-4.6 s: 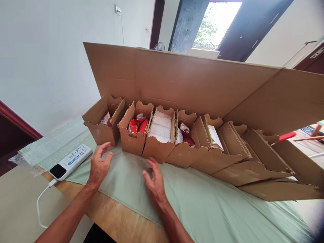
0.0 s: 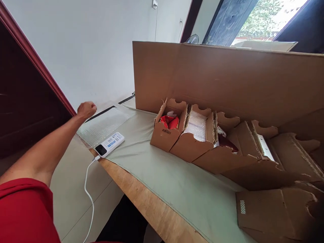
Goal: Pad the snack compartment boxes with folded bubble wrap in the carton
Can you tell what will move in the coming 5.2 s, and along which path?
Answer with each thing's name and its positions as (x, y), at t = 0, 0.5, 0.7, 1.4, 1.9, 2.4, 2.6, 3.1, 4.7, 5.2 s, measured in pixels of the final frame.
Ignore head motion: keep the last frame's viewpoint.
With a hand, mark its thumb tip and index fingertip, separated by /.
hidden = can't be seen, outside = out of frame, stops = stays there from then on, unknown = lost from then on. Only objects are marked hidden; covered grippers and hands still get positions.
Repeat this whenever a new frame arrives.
bubble wrap sheet: (101, 126) (128, 172) (148, 187) (204, 227) (203, 200) (179, 203) (177, 201) (181, 207) (192, 213) (194, 204)
left hand: (100, 109)/(97, 107) (117, 145)/(109, 153) unknown

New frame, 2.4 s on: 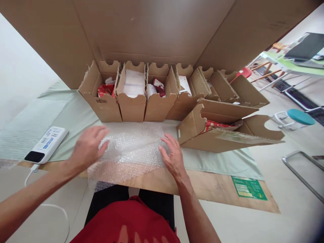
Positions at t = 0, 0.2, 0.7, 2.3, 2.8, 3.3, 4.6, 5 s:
bubble wrap sheet: (131, 154) (131, 153) (134, 155) (138, 154) (137, 149) (135, 153) (131, 156) (131, 161)
left hand: (109, 140)/(112, 131) (125, 165)/(130, 152) (127, 162)/(131, 148) (110, 158)/(110, 164) (99, 151)/(94, 154) (99, 149)/(100, 144) (111, 175)/(108, 182) (119, 186)/(120, 190)
right hand: (160, 146)/(158, 139) (156, 154)/(155, 147) (163, 160)/(162, 159) (174, 175)/(173, 156) (177, 153)/(178, 153) (171, 158)/(175, 149) (155, 135)/(153, 127) (133, 191)/(127, 173)

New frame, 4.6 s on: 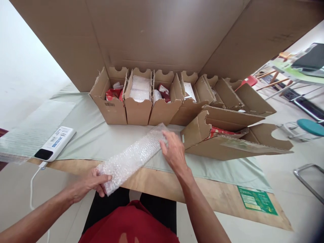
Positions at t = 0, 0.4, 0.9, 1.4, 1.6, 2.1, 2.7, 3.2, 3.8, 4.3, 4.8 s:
bubble wrap sheet: (134, 159) (135, 163) (144, 158) (147, 157) (147, 156) (145, 154) (145, 153) (145, 150) (146, 154) (149, 158) (164, 161)
left hand: (115, 177)/(111, 184) (123, 188)/(123, 192) (125, 184)/(131, 157) (133, 168)/(133, 152) (133, 168)/(133, 150) (126, 182)/(140, 173) (136, 165)/(136, 166) (139, 163)/(141, 153) (138, 156)/(139, 147) (133, 160)/(131, 149) (131, 166)/(135, 165)
right hand: (159, 139)/(157, 131) (136, 194)/(130, 176) (144, 183)/(140, 183) (151, 191)/(151, 180) (144, 191)/(143, 177) (149, 184)/(141, 179) (153, 174)/(149, 167) (152, 172)/(146, 166) (152, 169)/(147, 161) (156, 173)/(150, 170) (178, 172)/(173, 170)

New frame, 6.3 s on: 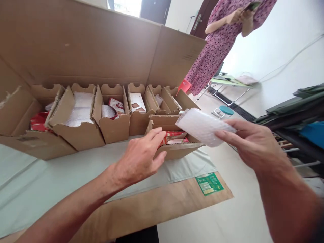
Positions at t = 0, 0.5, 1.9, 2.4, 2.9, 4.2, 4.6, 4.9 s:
cardboard box with red and pink snack packets: (175, 140) (179, 148) (178, 147) (177, 141) (168, 161) (63, 196) outside outside
bubble wrap sheet: (204, 127) (197, 130) (157, 148) (159, 146) (142, 172) (29, 231) outside outside
left hand: (161, 152)/(169, 139) (159, 162)/(168, 161) (158, 163)/(168, 161) unknown
right hand: (216, 131)/(212, 128) (205, 129)/(206, 127) (160, 145)/(159, 147) (210, 152)/(212, 143) (180, 181)/(183, 177) (96, 220)/(104, 197) outside outside

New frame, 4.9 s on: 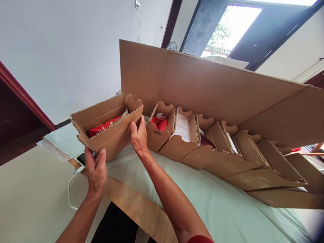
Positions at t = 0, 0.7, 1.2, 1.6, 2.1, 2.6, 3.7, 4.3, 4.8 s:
cardboard box with red and pink snack packets: (108, 128) (125, 121) (133, 121) (134, 119) (132, 118) (131, 119) (134, 120) stops
left hand: (104, 148)/(97, 139) (130, 137)/(106, 121) (127, 123)/(121, 115) (128, 116)/(126, 113) (124, 133)/(112, 124) (125, 129)/(116, 121) (182, 169)/(180, 161) (184, 173)/(185, 170) (208, 154)/(210, 152)
right hand: (131, 122)/(140, 114) (153, 136)/(155, 121) (154, 133)/(151, 134) (151, 131)/(148, 133) (180, 142)/(180, 132) (171, 141)/(167, 142) (211, 167)/(210, 162) (276, 190)/(270, 184) (254, 157)/(252, 149)

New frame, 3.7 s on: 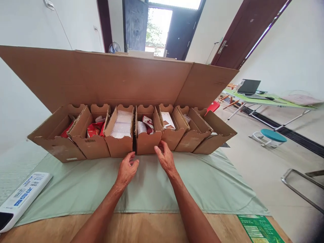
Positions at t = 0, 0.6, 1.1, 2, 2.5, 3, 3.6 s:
left hand: (137, 159)/(136, 153) (134, 163)/(137, 159) (149, 136)/(151, 134) (129, 159)/(131, 153) (121, 157)/(123, 150) unknown
right hand: (155, 146)/(157, 141) (194, 143)/(193, 139) (183, 124)/(181, 118) (166, 129)/(165, 127) (131, 135)/(131, 134) (118, 168)/(111, 161) (118, 187)/(111, 183)

